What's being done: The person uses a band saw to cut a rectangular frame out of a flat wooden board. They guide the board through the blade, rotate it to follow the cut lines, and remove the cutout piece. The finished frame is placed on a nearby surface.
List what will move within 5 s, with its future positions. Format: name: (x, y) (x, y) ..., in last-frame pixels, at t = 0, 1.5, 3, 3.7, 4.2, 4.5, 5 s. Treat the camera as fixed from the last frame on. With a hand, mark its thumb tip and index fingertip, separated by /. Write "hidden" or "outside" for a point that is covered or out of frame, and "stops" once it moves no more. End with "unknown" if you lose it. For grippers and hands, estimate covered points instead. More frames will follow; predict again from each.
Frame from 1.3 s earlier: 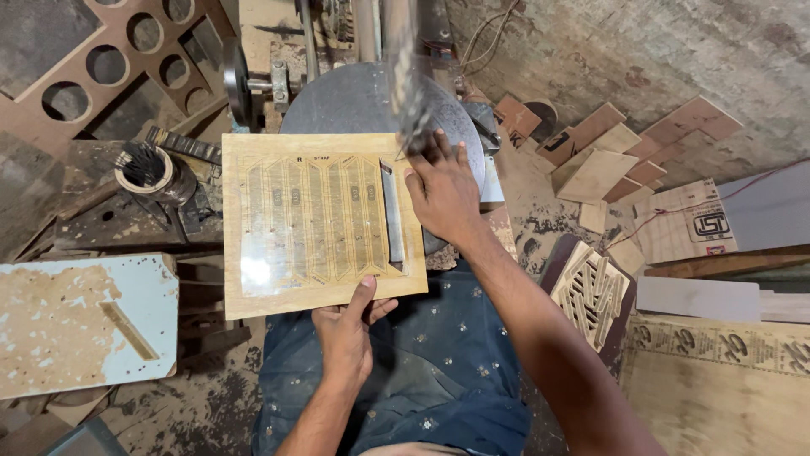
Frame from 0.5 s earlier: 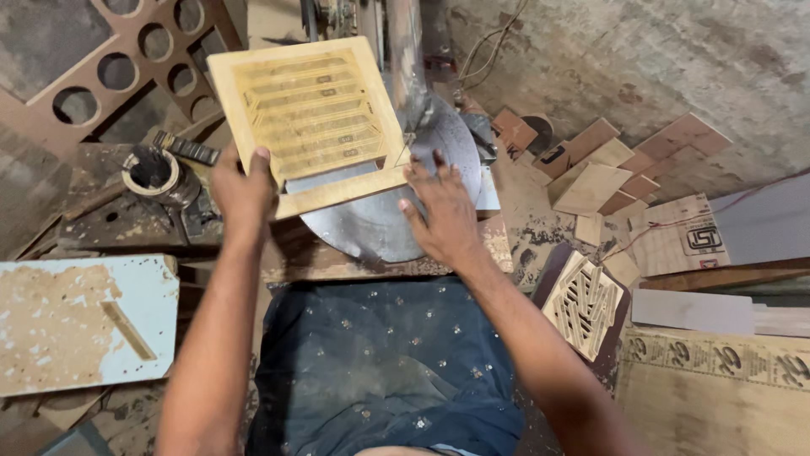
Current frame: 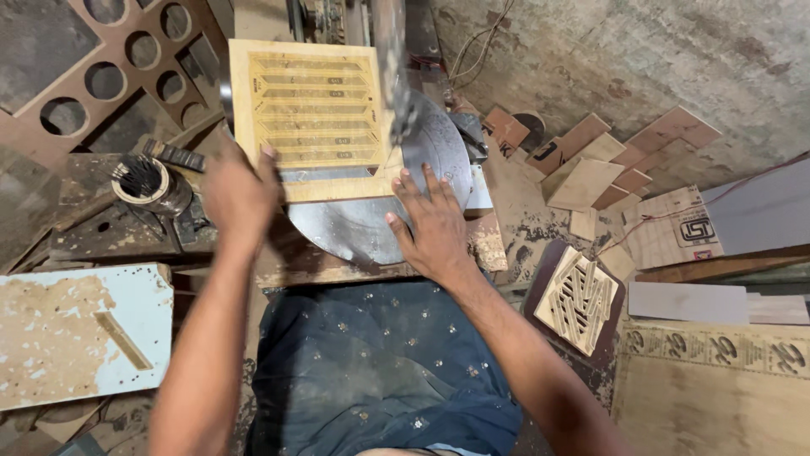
square wooden board with paper pattern: (316, 119) (407, 132) (434, 176) stops
saw upper arm with blade clamp: (391, 51) (391, 51) (378, 43) (381, 28) (384, 41) (382, 30) (382, 27)
dark metal saw handwheel: (232, 95) (232, 95) (232, 95) (232, 95) (232, 95) (229, 83) (244, 111)
left hand: (268, 153)/(220, 133) (340, 124)/(338, 88) (388, 176)/(377, 151) (390, 181)/(382, 169) (383, 177)/(381, 170) (283, 89)/(255, 64) (242, 67)/(234, 72)
right hand: (389, 215)/(396, 182) (489, 221)/(492, 209) (410, 52)/(399, 41) (424, 194)/(419, 182) (380, 98)/(408, 74) (367, 102)/(398, 58) (365, 110)/(385, 57)

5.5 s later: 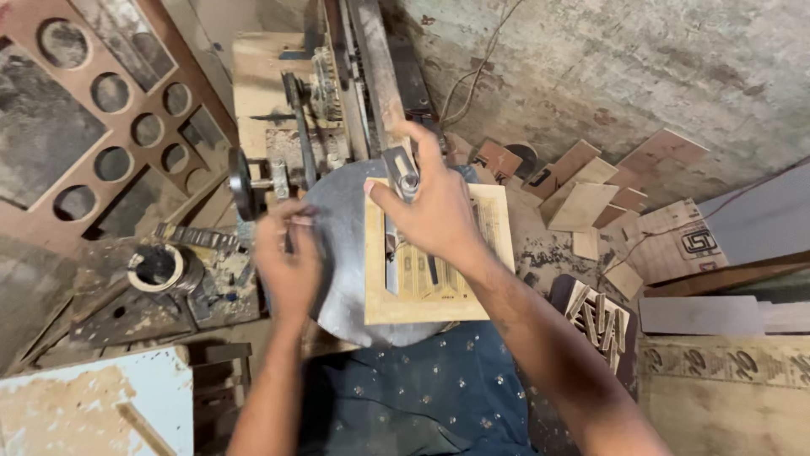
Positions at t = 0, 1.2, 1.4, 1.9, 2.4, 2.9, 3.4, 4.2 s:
square wooden board with paper pattern: (440, 256) (440, 256) (440, 256) (440, 256) (447, 245) (438, 242) stops
left hand: (299, 225)/(304, 212) (403, 244)/(406, 234) (399, 240)/(403, 233) (400, 238)/(395, 231) (375, 239)/(352, 218) (389, 230)/(401, 236) (392, 226)/(397, 238) (398, 238)/(403, 236)
right hand: (373, 185)/(402, 121) (376, 148)/(438, 73) (409, 175)/(449, 123) (476, 178)/(485, 134) (507, 253)/(489, 252) (507, 247)/(488, 237) stops

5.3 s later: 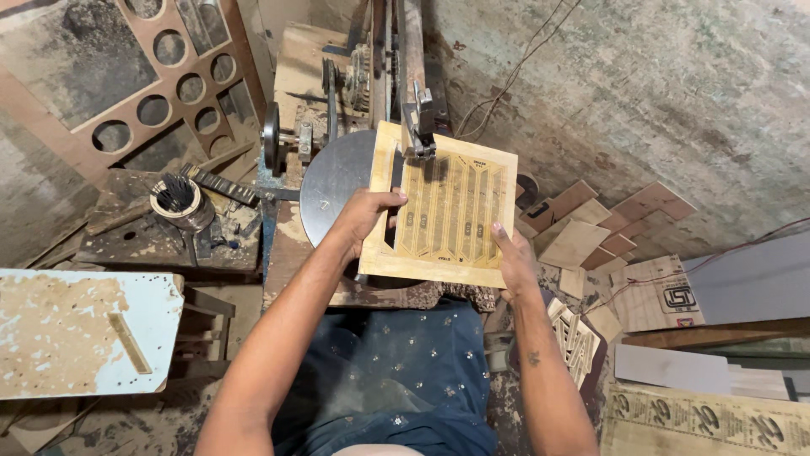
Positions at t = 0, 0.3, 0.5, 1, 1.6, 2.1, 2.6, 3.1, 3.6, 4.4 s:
square wooden board with paper pattern: (440, 208) (439, 207) (435, 206) (434, 205) (429, 209) (421, 220) stops
saw upper arm with blade clamp: (413, 73) (413, 73) (413, 73) (413, 73) (413, 73) (413, 73) (413, 73) (418, 99) (410, 104) (408, 113)
left hand: (402, 199)/(406, 200) (402, 200)/(406, 201) (400, 198)/(403, 199) (397, 193)/(402, 192) (386, 185)/(395, 194) (416, 213)/(406, 200) (397, 198)/(391, 184) (407, 204)/(405, 175) (406, 211)/(405, 195) (403, 219)/(404, 211)
right hand: (497, 225)/(484, 218) (495, 224)/(481, 219) (491, 225)/(478, 223) (494, 221)/(480, 223) (485, 224)/(472, 238) (461, 242)/(475, 243) (432, 191)/(429, 185) (409, 97)/(410, 118) (401, 117)/(421, 142) (405, 159)/(422, 154)

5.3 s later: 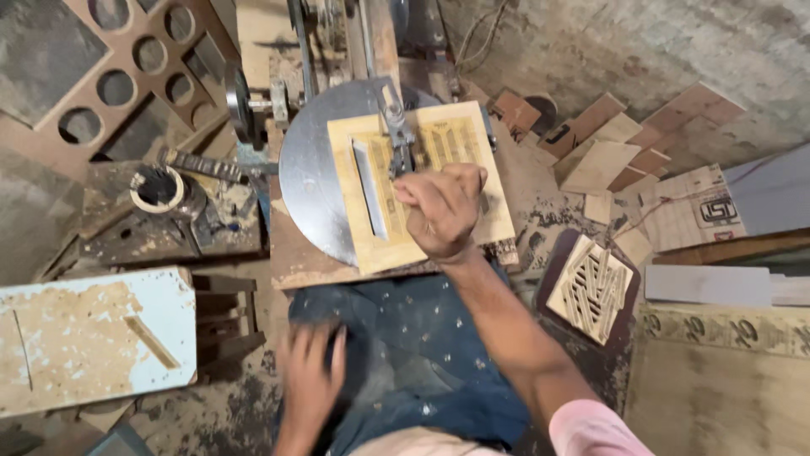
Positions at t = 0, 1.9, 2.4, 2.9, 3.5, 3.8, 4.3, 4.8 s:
right hand: (418, 193)/(407, 184) (474, 288)/(492, 274) (555, 205)/(553, 204) (474, 200)/(484, 181) (466, 202)/(482, 174) (512, 169)/(515, 153) (484, 176)/(495, 152) (514, 161)/(491, 158)

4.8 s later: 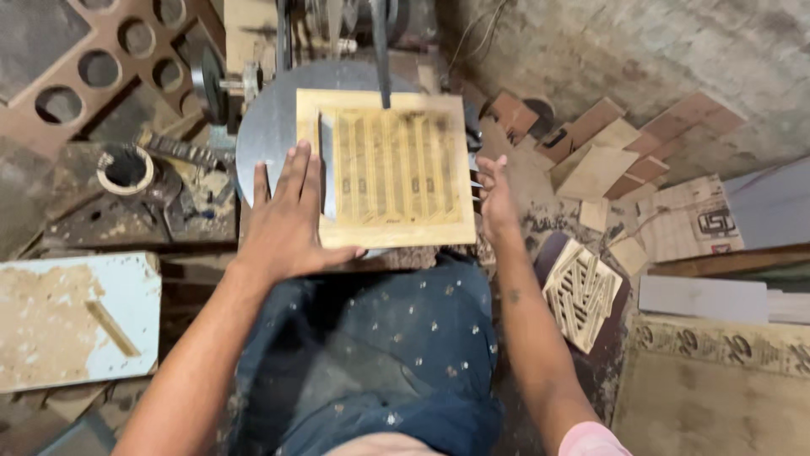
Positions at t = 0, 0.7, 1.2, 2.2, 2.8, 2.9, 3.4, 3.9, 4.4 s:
square wooden board with paper pattern: (386, 167) (391, 163) (396, 163) (347, 249) (76, 344) (65, 336) (89, 326) (67, 332) (67, 332)
left hand: (358, 252)/(306, 158) (368, 247)/(315, 155) (370, 247)/(317, 156) (248, 337)/(233, 288) (67, 410)/(46, 410) (60, 397)/(38, 401) (104, 377)/(91, 380) (103, 204)/(98, 201) (99, 165)/(80, 157)
right hand: (495, 157)/(475, 154) (451, 190)/(464, 166) (454, 189)/(464, 176) (419, 309)/(423, 270) (372, 352)/(366, 335) (377, 346)/(372, 330) (389, 307)/(387, 294) (381, 314)/(378, 300) (387, 319)/(381, 303)

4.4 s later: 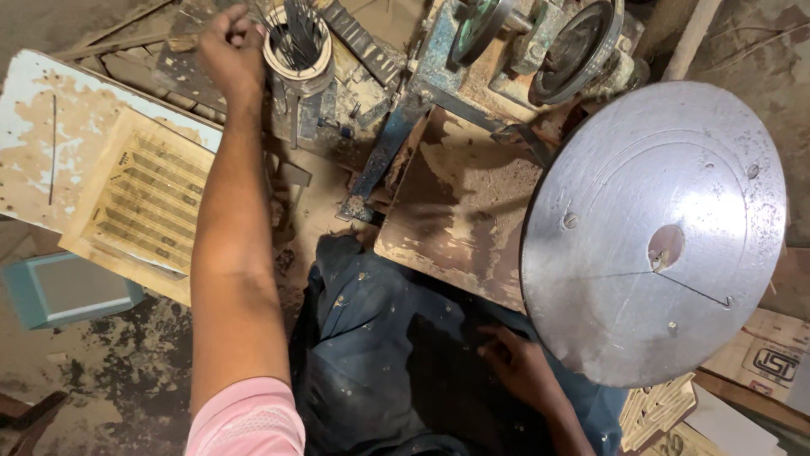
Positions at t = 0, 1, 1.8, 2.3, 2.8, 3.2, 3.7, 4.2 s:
thin saw blade: hidden hidden hidden hidden (492, 396) (544, 438) (545, 427) (616, 293)
left hand: (260, 12)/outside (265, 10)/outside (259, 6)/outside (215, 30)/(204, 16) (481, 348)/(477, 321) (553, 412)/(554, 377) (574, 413)/(577, 384) (475, 292)/(473, 273)
right hand: (483, 352)/(482, 328) (480, 353)/(480, 328) (480, 351)/(481, 326) (473, 357)/(474, 339) (504, 430)/(496, 414) outside/(536, 452) (532, 448)/(532, 437) (644, 317)/(648, 310)

